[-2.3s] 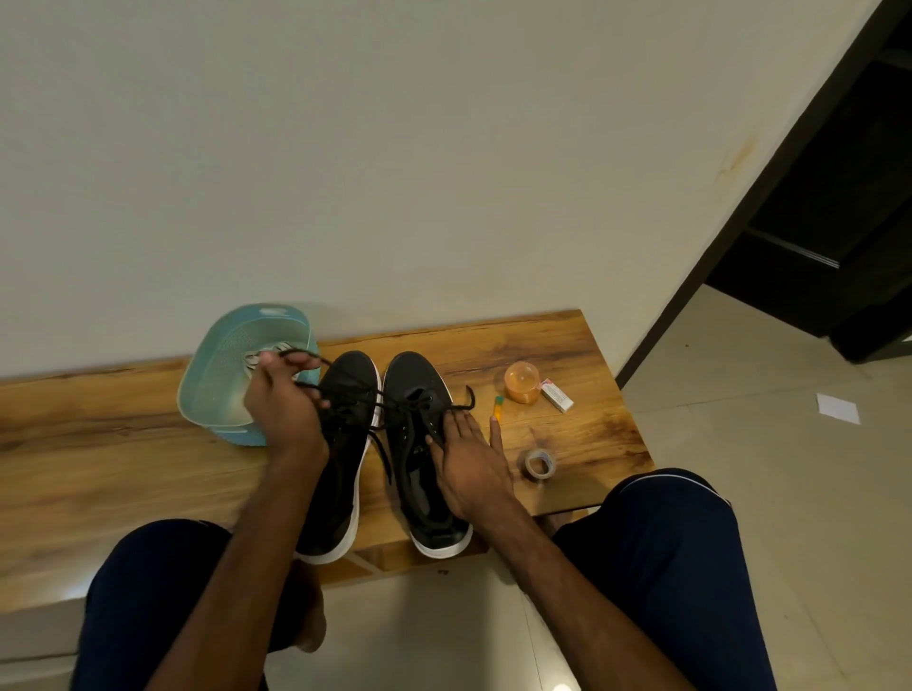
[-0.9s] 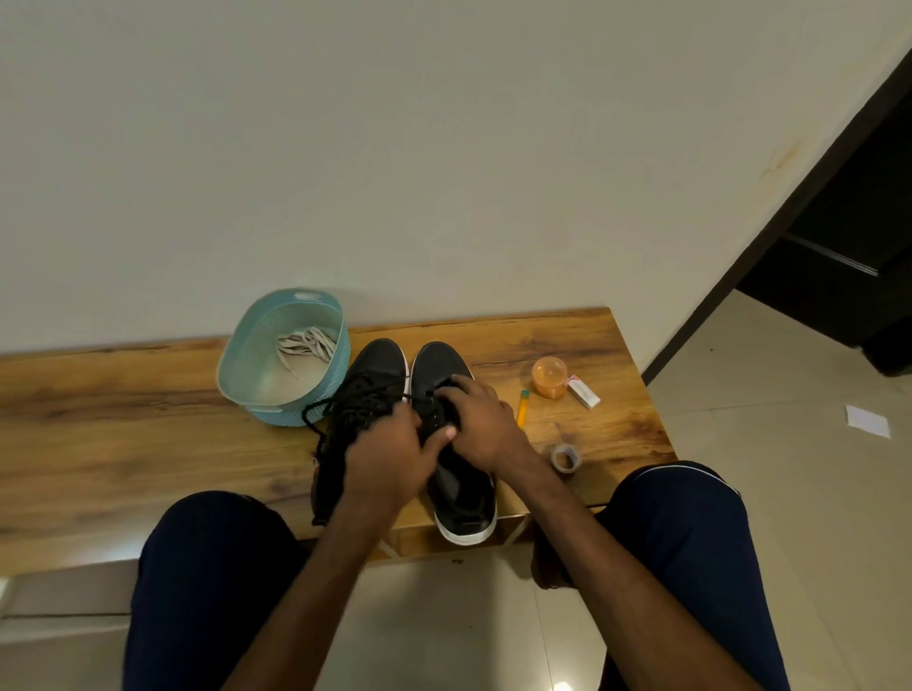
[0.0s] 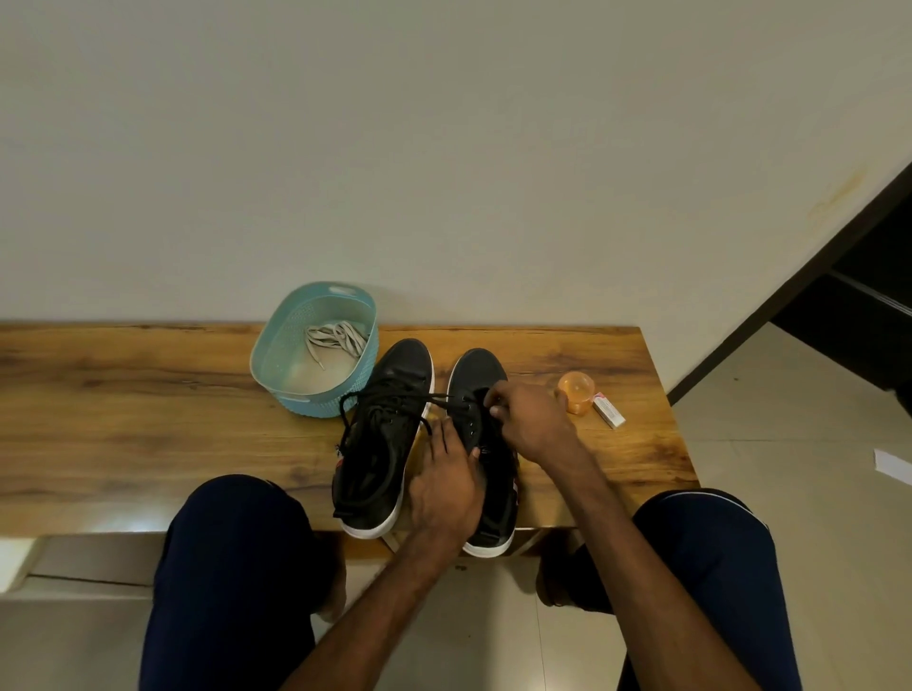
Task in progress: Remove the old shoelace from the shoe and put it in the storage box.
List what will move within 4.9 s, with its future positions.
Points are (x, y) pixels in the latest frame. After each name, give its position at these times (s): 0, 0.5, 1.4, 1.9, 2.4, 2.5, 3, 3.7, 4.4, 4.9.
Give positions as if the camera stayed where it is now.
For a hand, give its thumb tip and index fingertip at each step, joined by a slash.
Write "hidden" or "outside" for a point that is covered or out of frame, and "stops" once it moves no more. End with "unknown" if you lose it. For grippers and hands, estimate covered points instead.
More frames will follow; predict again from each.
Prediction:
black shoelace: (463, 405) (480, 404) (471, 407) (509, 406) (528, 414) (529, 413) (535, 407) (504, 414) (497, 403) (481, 402)
left hand: (474, 444)/(446, 409) (470, 452)/(451, 405) (472, 453)/(449, 409) (478, 451)/(449, 408) (477, 449)/(450, 406) (475, 446)/(451, 403) (485, 431)/(452, 385) (495, 415)/(465, 370) (482, 407)/(477, 395) (456, 386)/(455, 386)
right hand: (494, 411)/(488, 407) (510, 386)/(527, 399) (490, 408)/(490, 399) (559, 351)/(552, 352) (559, 349)/(550, 349) (558, 348)/(553, 349) (592, 358)/(577, 353) (507, 407)/(518, 387) (500, 430)/(508, 405) (503, 428)/(502, 432)

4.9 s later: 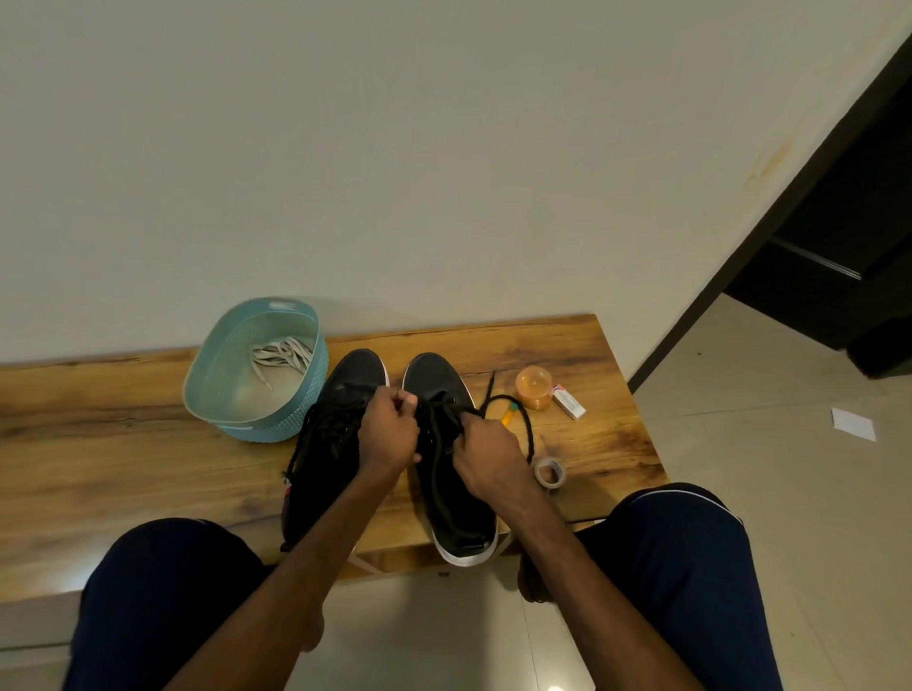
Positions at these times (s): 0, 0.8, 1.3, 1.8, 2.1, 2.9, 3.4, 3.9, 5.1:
black shoelace: (435, 409) (425, 408) (445, 411) (383, 398) (437, 403) (318, 392) (339, 403) (347, 409) (368, 409)
left hand: (407, 395)/(407, 395) (377, 372)/(383, 369) (433, 413)/(431, 409) (306, 365)/(297, 366) (420, 409)/(420, 386) (208, 375)/(202, 376) (428, 410)/(423, 392) (305, 400)/(293, 390) (433, 447)/(400, 413)
right hand: (458, 434)/(459, 437) (464, 451)/(472, 415) (459, 449)/(470, 412) (462, 446)/(472, 410) (459, 452)/(468, 412) (462, 449)/(471, 416) (461, 444)/(467, 414) (455, 446)/(465, 401) (434, 414)/(430, 408)

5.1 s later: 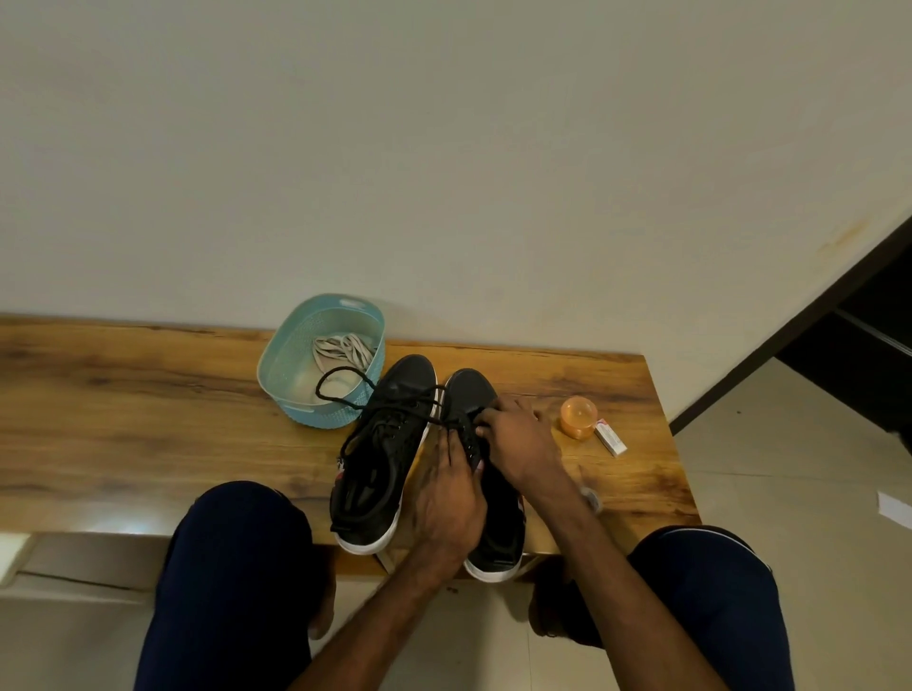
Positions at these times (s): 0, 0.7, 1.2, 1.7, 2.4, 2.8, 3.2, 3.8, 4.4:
black shoelace: (420, 412) (434, 414) (498, 409) (460, 422) (500, 415) (497, 414) (509, 423) (519, 424) (507, 415)
left hand: (478, 458)/(450, 420) (479, 459)/(449, 420) (466, 464)/(451, 422) (469, 463)/(452, 423) (473, 463)/(450, 418) (470, 460)/(448, 422) (476, 465)/(455, 425) (480, 448)/(470, 403) (493, 420)/(485, 419)
right hand: (482, 427)/(477, 421) (486, 427)/(484, 413) (566, 366)/(553, 379) (493, 433)/(485, 420) (513, 411)/(510, 386) (528, 395)/(524, 395) (518, 374)/(526, 362) (485, 455)/(503, 448) (510, 457)/(512, 462)

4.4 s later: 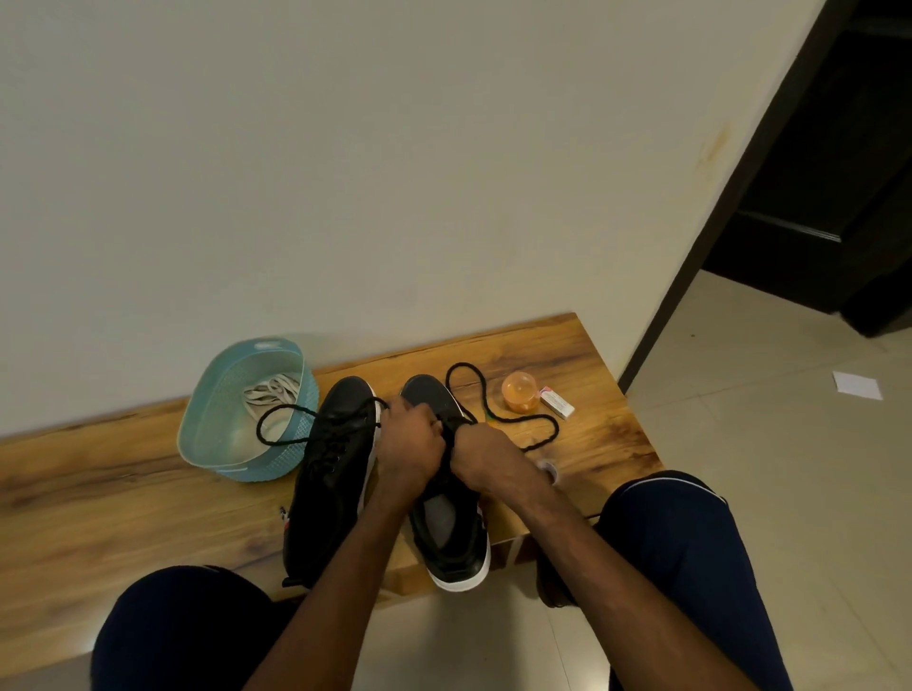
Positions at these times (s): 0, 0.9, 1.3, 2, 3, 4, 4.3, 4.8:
black shoelace: (445, 413) (446, 410) (371, 369) (379, 401) (299, 415) (357, 409) (354, 410) (416, 386)
left hand: (433, 421)/(427, 422) (431, 408)/(432, 401) (315, 286)/(315, 289) (426, 411)/(423, 408) (329, 424)/(323, 430) (427, 466)/(385, 444) (421, 464)/(381, 448) (406, 478)/(374, 448)
right hand: (455, 454)/(461, 458) (451, 458)/(455, 453) (450, 466)/(453, 454) (450, 461)/(453, 455) (422, 428)/(417, 410) (397, 425)/(395, 425) (394, 415)/(397, 419) (475, 323)/(470, 328)

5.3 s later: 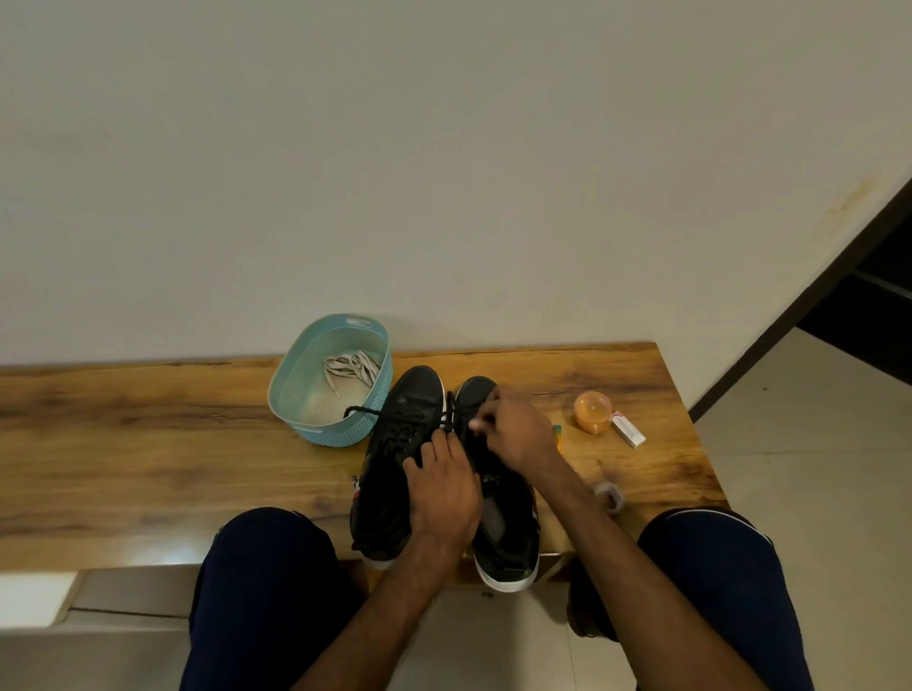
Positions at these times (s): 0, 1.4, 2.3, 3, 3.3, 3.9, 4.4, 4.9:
black shoelace: (456, 413) (501, 405) (496, 395) (487, 435) (514, 454) (563, 497) (549, 543) (544, 540)
black sneaker with white sole: (499, 483) (495, 485) (490, 461) (496, 481) stops
left hand: (474, 475)/(448, 447) (476, 478)/(449, 442) (433, 481)/(396, 423) (482, 480)/(477, 462) (478, 514)/(489, 512) (490, 546)/(481, 550) (525, 600)/(531, 572) (529, 583)/(535, 583)
right hand: (474, 418)/(478, 423) (526, 365)/(519, 372) (498, 455)/(501, 431) (498, 479)/(493, 465) (510, 502)/(516, 458) (513, 520)/(482, 551) (515, 546)/(445, 565) (547, 490)/(500, 484)

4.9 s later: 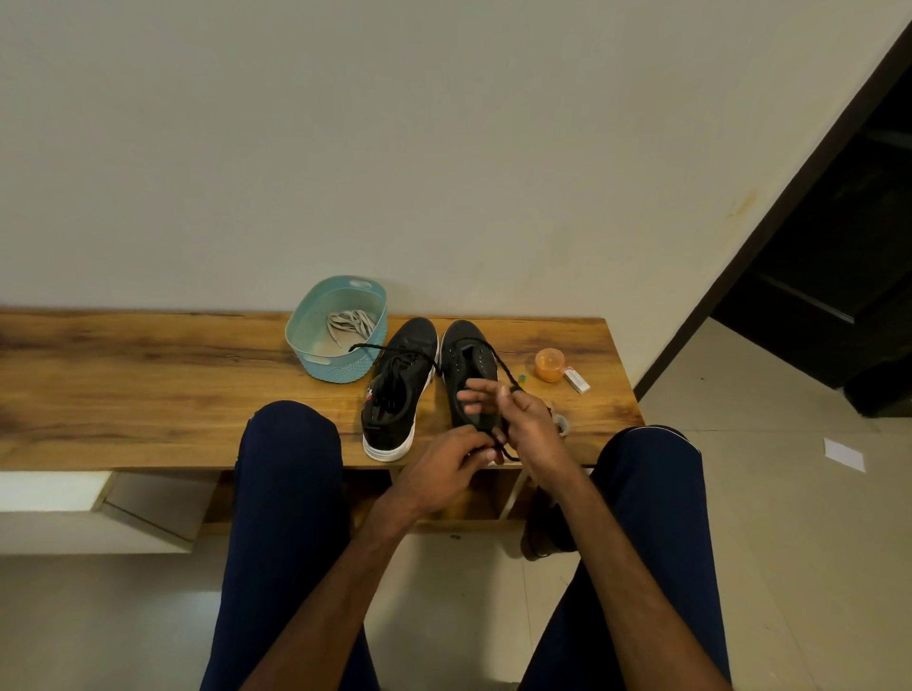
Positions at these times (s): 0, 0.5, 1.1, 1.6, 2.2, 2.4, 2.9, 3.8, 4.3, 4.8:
black shoelace: (503, 420) (503, 413) (482, 445) (516, 427) (500, 446) (516, 416) (491, 455) (489, 457) (529, 415) (495, 454)
left hand: (491, 451)/(496, 455) (493, 446)/(493, 431) (478, 413)/(482, 420) (489, 456)/(489, 473) (490, 432)/(496, 434) (499, 454)/(504, 463) (486, 427)/(481, 422) (481, 423)/(478, 425) (490, 451)/(492, 453) (484, 421)/(488, 428)
right hand: (507, 381)/(474, 381) (489, 414)/(475, 437) (499, 395)/(470, 471) (543, 379)/(475, 411) (544, 383)/(464, 437) (570, 371)/(478, 383) (504, 404)/(470, 485) (501, 405)/(456, 483) (566, 377)/(490, 388) (533, 386)/(447, 452)

